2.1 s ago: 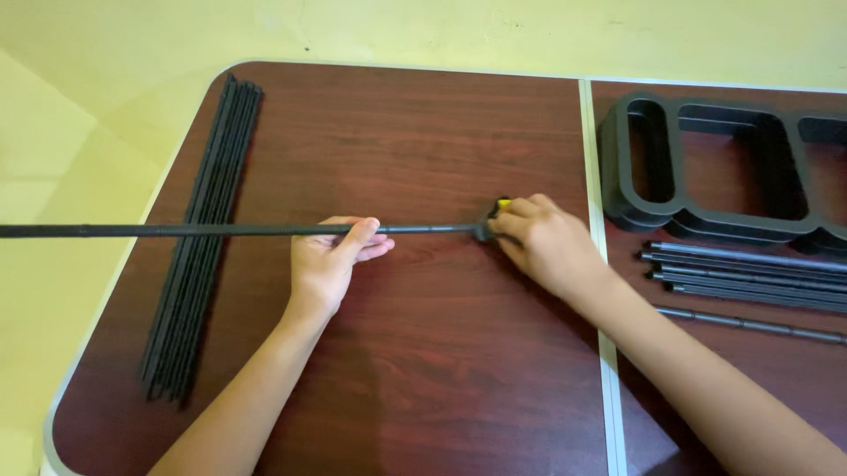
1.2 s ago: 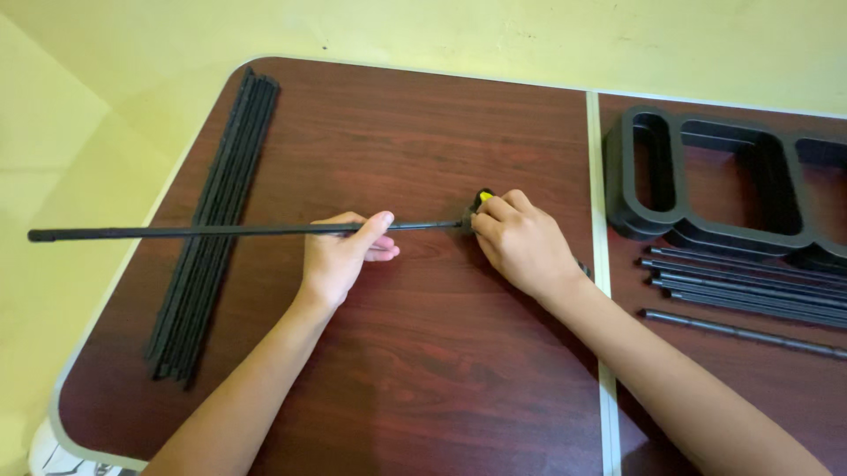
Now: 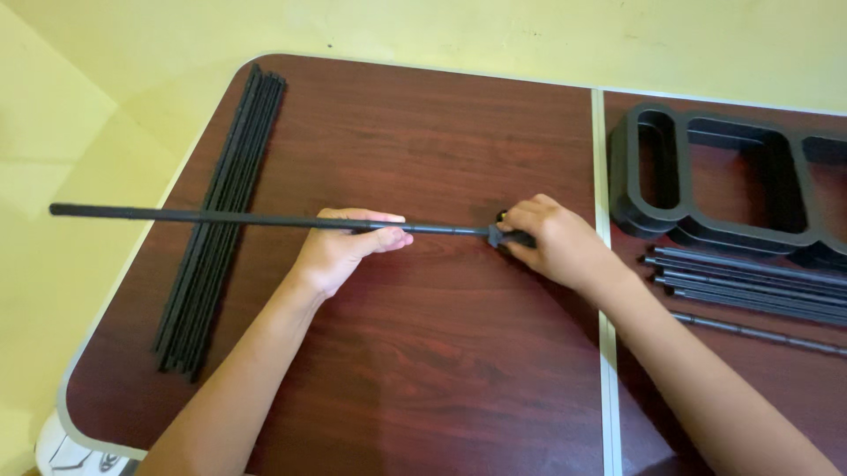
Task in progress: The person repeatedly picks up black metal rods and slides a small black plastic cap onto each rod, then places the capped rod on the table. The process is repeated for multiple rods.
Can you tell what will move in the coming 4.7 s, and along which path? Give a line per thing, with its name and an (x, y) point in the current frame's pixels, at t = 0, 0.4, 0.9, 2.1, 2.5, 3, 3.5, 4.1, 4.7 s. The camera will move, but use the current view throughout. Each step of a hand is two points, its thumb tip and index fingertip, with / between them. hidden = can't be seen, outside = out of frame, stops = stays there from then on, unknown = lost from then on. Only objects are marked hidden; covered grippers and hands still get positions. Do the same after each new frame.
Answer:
black metal rod: (298, 222) (302, 241) (308, 227) (317, 224) (338, 212) (331, 207) (328, 259) (317, 261) (349, 237)
gray and yellow cloth: (510, 235) (464, 218) (510, 210) (588, 309) (534, 233) (601, 337) (537, 257) (588, 287) (637, 357)
left hand: (392, 233)/(399, 219) (416, 237)/(420, 226) (406, 226)/(410, 220) (400, 259)/(410, 245) (394, 212)/(398, 207) (418, 239)/(428, 233) (490, 283)/(496, 229) (482, 283)/(499, 253) (522, 276)/(562, 265)
right hand: (507, 247)/(503, 228) (465, 243)/(462, 223) (511, 233)/(507, 215) (532, 277)/(522, 284) (545, 248)/(538, 221) (541, 294)/(529, 292) (554, 262)/(542, 237) (582, 295)/(575, 277) (594, 298)/(589, 298)

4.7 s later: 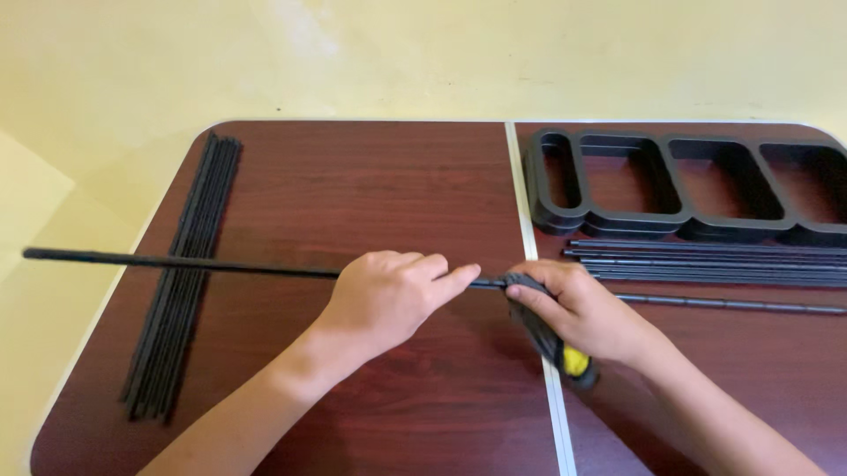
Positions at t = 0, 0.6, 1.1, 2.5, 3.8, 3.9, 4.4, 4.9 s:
black metal rod: (285, 271) (308, 288) (292, 263) (757, 334) (734, 318) stops
gray and yellow cloth: (553, 338) (575, 315) (567, 353) outside outside outside outside outside
left hand: (439, 282)/(470, 267) (446, 290)/(458, 265) (464, 292)/(485, 275) (653, 326)/(680, 308) (670, 291)/(664, 291) (669, 285)/(666, 286) (668, 285)/(669, 285) (674, 286)/(671, 291)
right hand: (509, 293)/(508, 295) (563, 280)/(550, 268) (528, 278)/(511, 296) outside outside outside outside outside

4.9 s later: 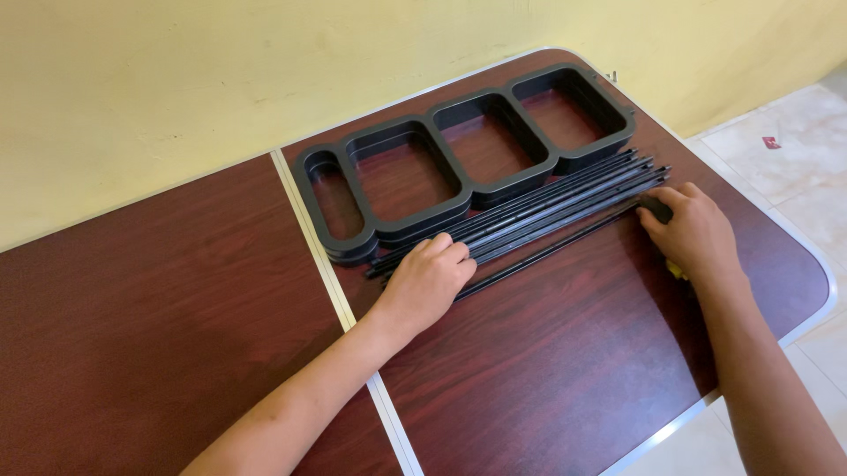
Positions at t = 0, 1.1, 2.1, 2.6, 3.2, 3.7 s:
gray and yellow cloth: (666, 242) (660, 236) (660, 235) (660, 230) (654, 241) (349, 313)
left hand: (461, 272)/(461, 277) (473, 282)/(467, 282) (474, 279)/(476, 270) (480, 286)/(476, 263) (461, 371)/(468, 338) outside
right hand: (641, 211)/(646, 195) (639, 207)/(645, 188) (641, 207)/(646, 192) (643, 210)/(652, 191) (622, 204)/(631, 191) (299, 321)/(284, 294)

